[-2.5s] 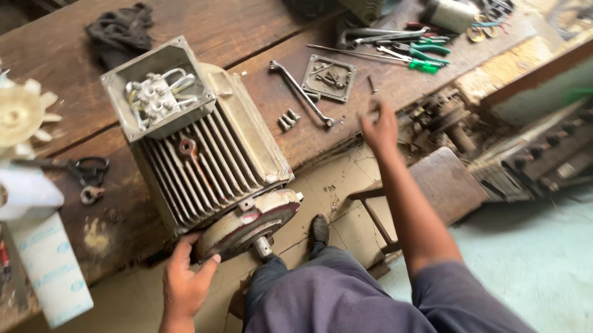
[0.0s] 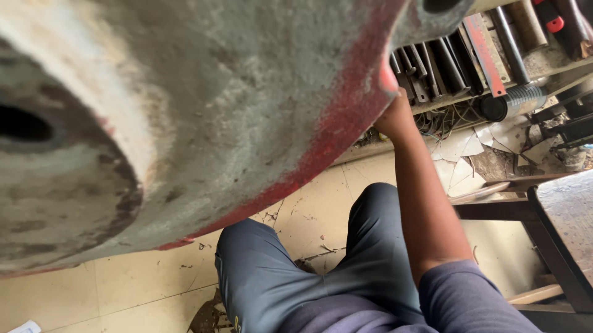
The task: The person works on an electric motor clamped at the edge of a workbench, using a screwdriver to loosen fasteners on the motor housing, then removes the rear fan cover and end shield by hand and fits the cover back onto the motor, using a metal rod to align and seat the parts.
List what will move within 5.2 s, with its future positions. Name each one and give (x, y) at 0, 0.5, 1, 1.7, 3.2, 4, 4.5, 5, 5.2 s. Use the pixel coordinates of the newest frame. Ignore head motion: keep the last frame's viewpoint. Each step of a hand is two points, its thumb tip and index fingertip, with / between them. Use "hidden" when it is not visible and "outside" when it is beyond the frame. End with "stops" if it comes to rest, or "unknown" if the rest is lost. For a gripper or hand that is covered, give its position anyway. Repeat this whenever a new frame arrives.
thin dull metal rod: hidden hidden (361, 115) (347, 149) (369, 94) hidden hidden (333, 117) (330, 119)
right hand: (360, 98)/(361, 89) (352, 127)/(364, 122) (370, 125)/(366, 127) (369, 188)/(361, 182) (342, 112)/(351, 97) (340, 107)/(341, 95) (354, 105)/(355, 94) (345, 140)/(347, 136) (362, 123)/(368, 119)

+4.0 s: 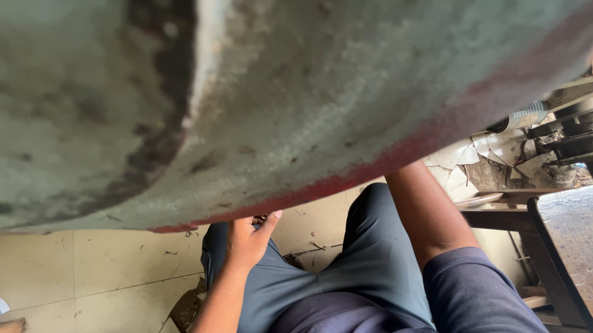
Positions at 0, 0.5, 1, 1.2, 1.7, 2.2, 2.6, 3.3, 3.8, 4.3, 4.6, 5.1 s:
long thin steel rod: hidden hidden hidden hidden hidden hidden hidden hidden hidden hidden (352, 70) (354, 90)
short yellow hacksaw blade: (368, 85) (368, 85) (368, 85) (368, 85) (368, 85) (368, 85) (366, 82) (391, 65) (396, 64) stops
left hand: (278, 211)/(276, 204) (331, 131)/(327, 120) (343, 119)/(341, 110) (337, 120)/(336, 110) (342, 110)/(335, 97) (359, 99)/(361, 74) (347, 98)/(335, 79) (336, 97)/(329, 70) (333, 98)/(325, 71) (333, 100)/(337, 80) (332, 100)/(336, 81) (333, 93)/(334, 78)
right hand: (346, 102)/(348, 90) (360, 102)/(363, 90) (348, 136)/(350, 132) (367, 120)/(374, 117) (363, 112)/(370, 115) (364, 117)/(367, 116) (371, 112)/(372, 116) (387, 77)/(395, 73) (344, 101)/(351, 96) (354, 90)/(356, 79) (361, 85)/(359, 79) (369, 114)/(372, 103)

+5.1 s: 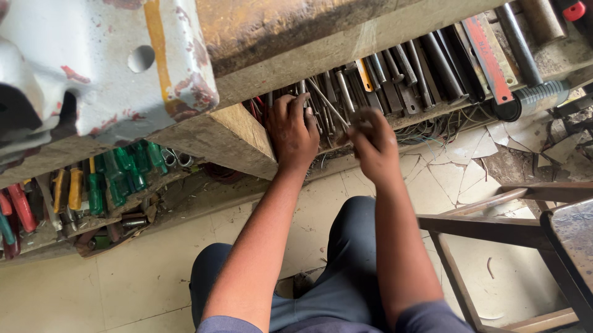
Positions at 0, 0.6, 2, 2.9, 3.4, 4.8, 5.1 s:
round grey motor end shield with red rim and black inside: (17, 273) (17, 273) (17, 273) (17, 273) (113, 200) outside outside
long thin steel rod: (328, 105) (330, 145) (362, 174) (347, 209) (356, 180) outside (1, 226)
left hand: (308, 110)/(306, 94) (306, 106)/(310, 98) (311, 141)/(316, 140) (265, 220)/(262, 214) (137, 304)/(124, 244) outside outside
right hand: (349, 128)/(351, 115) (355, 175)/(346, 163) (387, 199)/(385, 187) (376, 223)/(372, 207) (370, 250)/(367, 162) outside (42, 253)/(13, 225)

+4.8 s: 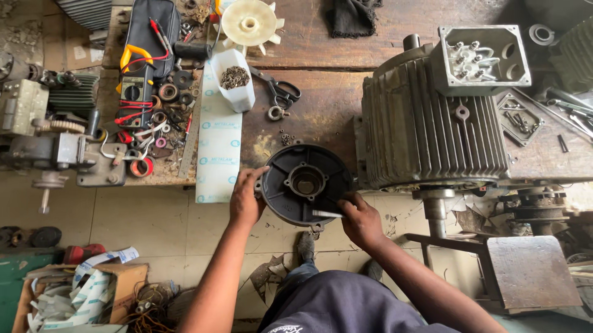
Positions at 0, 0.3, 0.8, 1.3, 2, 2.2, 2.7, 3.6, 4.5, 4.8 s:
round grey motor end shield with red rim and black inside: (306, 184) (303, 168) (305, 159) stops
long thin steel rod: (330, 215) (320, 186) (386, 247) (444, 212) (445, 212) (443, 212) (444, 212) (445, 216) (441, 218) (431, 215)
left hand: (253, 191)/(265, 167) (251, 177)/(268, 147) (320, 194)/(326, 176) (410, 239)/(415, 185) (409, 239)/(414, 184) (408, 239)/(413, 185) (405, 239)/(414, 185) (405, 239)/(416, 187) (400, 241)/(405, 191) (400, 240)/(404, 189)
right hand: (345, 213)/(339, 203) (333, 200)/(331, 188) (390, 261)/(394, 246) (446, 240)/(455, 227) (443, 242)/(453, 227) (442, 243)/(451, 227) (447, 246)/(453, 224) (445, 234)/(453, 234) (436, 236)/(450, 238) (432, 232)/(433, 233)

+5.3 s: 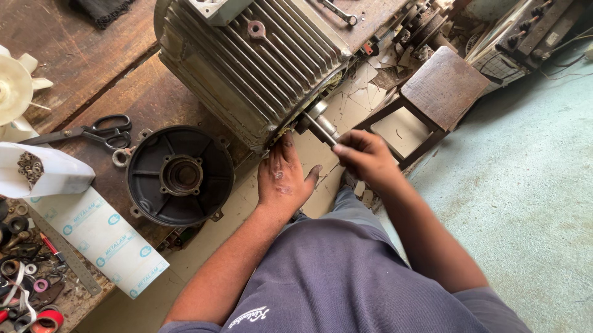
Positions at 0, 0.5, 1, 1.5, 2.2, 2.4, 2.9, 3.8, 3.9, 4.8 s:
long thin steel rod: (322, 130) (324, 132) (323, 132) (324, 134) (321, 135) (324, 139) (329, 141) (332, 147) (331, 152) (322, 156)
left hand: (319, 169)/(284, 127) (319, 168)/(285, 126) (319, 167)/(284, 126) (318, 169)/(284, 128) (313, 169)/(283, 128) (314, 168)/(284, 127) (315, 167)/(282, 129) (313, 179)/(282, 138) (289, 192)/(263, 158) (180, 206)/(173, 203)
right hand: (333, 147)/(334, 149) (335, 148)/(338, 150) (334, 148)/(336, 147) (335, 150)/(342, 148) (335, 154)/(338, 150) (337, 161)/(350, 159) (357, 167)/(357, 172) (346, 175)/(354, 162) (341, 186)/(347, 165) (283, 233)/(269, 210)

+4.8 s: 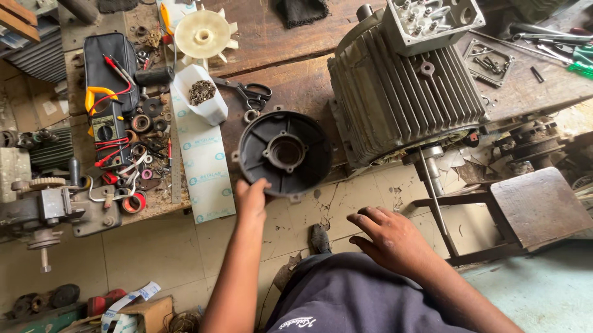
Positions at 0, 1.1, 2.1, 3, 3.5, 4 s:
round grey motor end shield with red rim and black inside: (285, 153) (437, 255) (441, 242) (438, 232) stops
long thin steel rod: (434, 191) (434, 191) (431, 189) (428, 189) (425, 187) (421, 185)
left hand: (265, 179)/(261, 175) (353, 238)/(355, 237) (413, 201)/(417, 200) (419, 213)/(423, 212) (417, 213)/(420, 212) (420, 218)/(422, 214)
right hand: (353, 241)/(350, 216) (469, 279)/(471, 263) (474, 272)/(476, 257) (476, 267)/(470, 248) (474, 262)/(467, 240) (464, 249)/(464, 227)

